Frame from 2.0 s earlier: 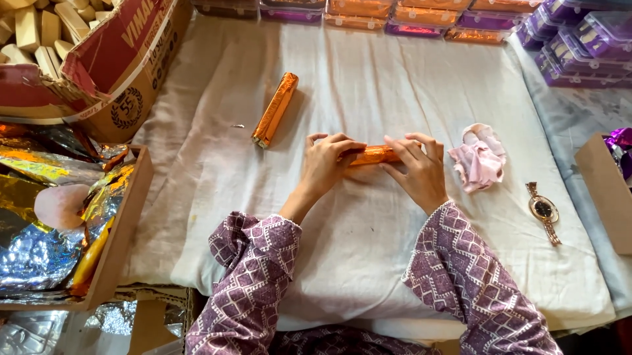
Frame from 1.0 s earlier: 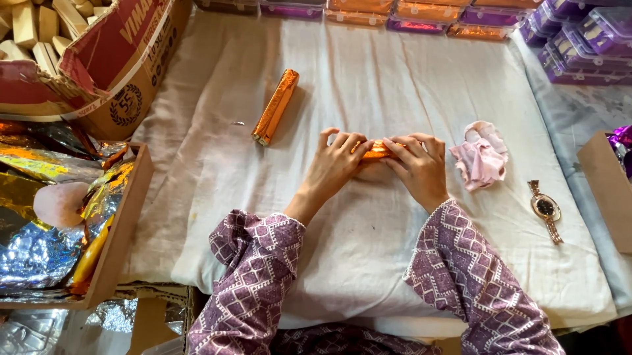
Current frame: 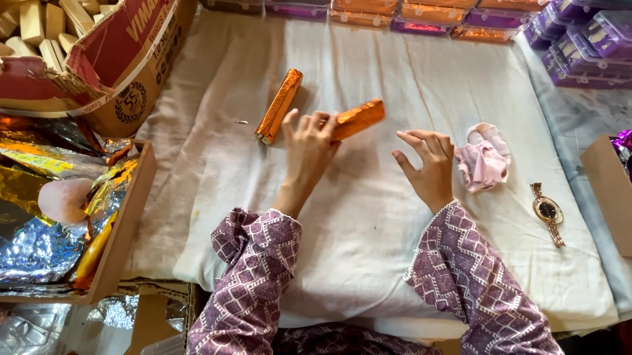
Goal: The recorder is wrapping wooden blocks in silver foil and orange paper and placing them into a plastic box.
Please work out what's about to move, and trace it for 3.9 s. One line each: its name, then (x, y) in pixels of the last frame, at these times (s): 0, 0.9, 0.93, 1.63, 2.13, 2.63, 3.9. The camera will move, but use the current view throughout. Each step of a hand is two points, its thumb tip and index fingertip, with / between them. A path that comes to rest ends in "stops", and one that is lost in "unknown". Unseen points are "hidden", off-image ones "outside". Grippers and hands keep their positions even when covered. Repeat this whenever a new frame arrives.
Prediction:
orange foil-wrapped block: (350, 121) (309, 114) (309, 114) (303, 109) (302, 125) stops
pink cloth: (484, 158) (484, 158) (484, 158) (484, 158) (484, 158) (491, 156) (415, 146)
left hand: (339, 139)/(335, 114) (310, 127)/(291, 124) (310, 127)/(291, 125) (300, 116)/(286, 119) (308, 136)/(269, 90) (300, 135)/(265, 92) (375, 308)/(399, 295)
right hand: (394, 152)/(401, 133) (395, 153)/(398, 137) (395, 154)/(397, 137) (394, 156)/(397, 140) (412, 146)/(418, 130) (449, 154)/(463, 135) (407, 164)/(405, 142)

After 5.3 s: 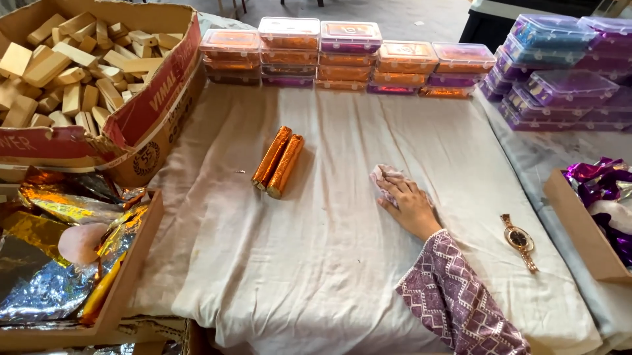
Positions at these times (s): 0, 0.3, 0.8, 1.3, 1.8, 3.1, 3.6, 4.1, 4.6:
pink cloth: (388, 181) (390, 182) (389, 183) (447, 160) (409, 163) (367, 173) (363, 171) (340, 186) (349, 186)
right hand: (380, 203)/(381, 181) (380, 204)/(381, 181) (378, 205)/(380, 183) (446, 171)/(450, 152) (419, 173)/(424, 163) (351, 182)/(364, 181) (357, 176)/(365, 183) (338, 181)/(340, 181) (366, 174)/(380, 189)

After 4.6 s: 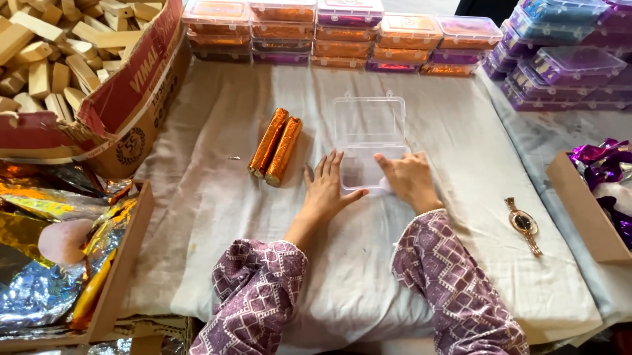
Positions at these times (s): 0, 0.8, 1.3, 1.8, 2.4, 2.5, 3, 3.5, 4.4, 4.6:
pink cloth: (360, 176) (377, 176) (371, 160) (358, 169) (364, 161) (365, 160) (388, 158) (353, 175) (358, 161) (373, 160)
right hand: (374, 161)/(386, 175) (389, 150)/(390, 166) (364, 166)/(368, 167) (348, 177)/(350, 180) (348, 174)/(351, 175) (345, 175)/(348, 172) (369, 165)/(385, 165) (346, 173)/(352, 177) (346, 176)/(350, 180) (356, 171)/(370, 180)

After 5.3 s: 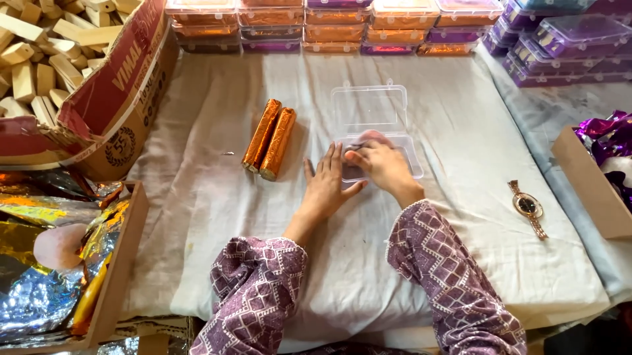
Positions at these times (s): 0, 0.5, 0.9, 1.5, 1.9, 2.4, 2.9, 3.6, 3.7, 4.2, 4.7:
pink cloth: (371, 142) (356, 170) (381, 148) (354, 156) (377, 163) (358, 150) (367, 165) (378, 146) (371, 145) (355, 154) (366, 151)
right hand: (350, 156)/(356, 150) (347, 164)/(362, 173) (359, 155)/(380, 155) (346, 165)/(347, 164) (361, 160)/(381, 170) (347, 153)/(350, 150) (360, 154)/(372, 160) (361, 157)/(375, 151) (355, 159)/(364, 149) (346, 161)/(351, 168) (347, 165)/(360, 171)

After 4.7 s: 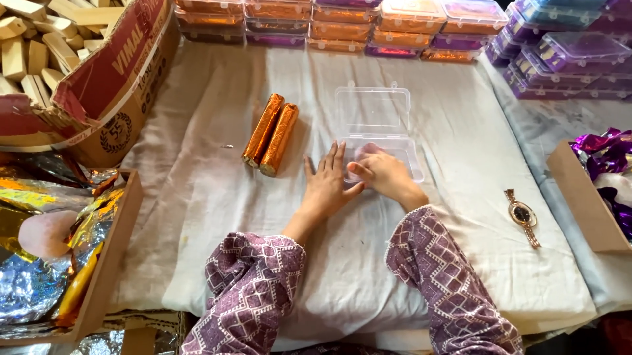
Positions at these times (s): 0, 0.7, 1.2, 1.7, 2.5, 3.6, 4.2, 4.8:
pink cloth: (367, 154) (385, 149) (351, 166) (390, 147) (392, 150) (388, 148) (355, 168) (459, 142)
clear plastic box with hinged lid: (376, 142) (377, 142) (379, 143) (380, 143) (378, 142) (381, 141) (389, 141) (398, 144)
right hand: (348, 167)/(359, 173) (365, 153)/(385, 153) (339, 164)/(347, 171) (362, 157)/(367, 151) (361, 163)/(379, 170) (365, 153)/(395, 158) (343, 163)/(355, 169) (447, 149)/(457, 140)

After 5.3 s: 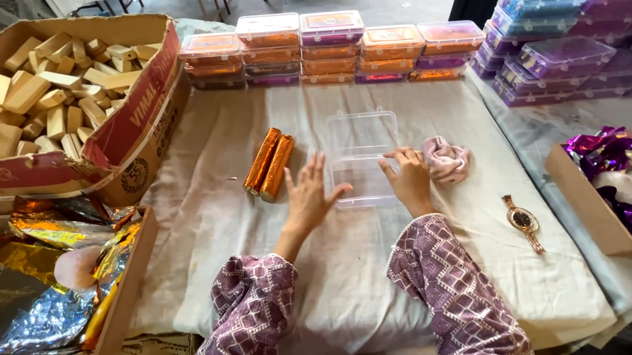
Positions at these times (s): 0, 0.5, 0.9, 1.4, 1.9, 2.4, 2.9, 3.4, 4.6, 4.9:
orange foil-wrapped block: (276, 168) (280, 162) (292, 167) (311, 167) (333, 161) (338, 167) (342, 167) (346, 172) (347, 167) (347, 167)
left hand: (349, 192)/(317, 154) (289, 177)/(270, 151) (291, 180)/(284, 162) (310, 176)/(289, 158) (320, 167)/(310, 156) (320, 168)/(330, 164) (321, 167)/(337, 171) (324, 171)/(343, 173) (338, 180)/(341, 154) (337, 178)/(337, 152)
right hand: (380, 162)/(386, 156) (381, 163)/(386, 154) (382, 163)/(387, 153) (381, 164)/(388, 153) (348, 177)/(345, 152) (347, 177)/(336, 160) (346, 177)/(339, 159) (348, 180)/(343, 156) (353, 176)/(350, 149) (351, 179)/(350, 151)

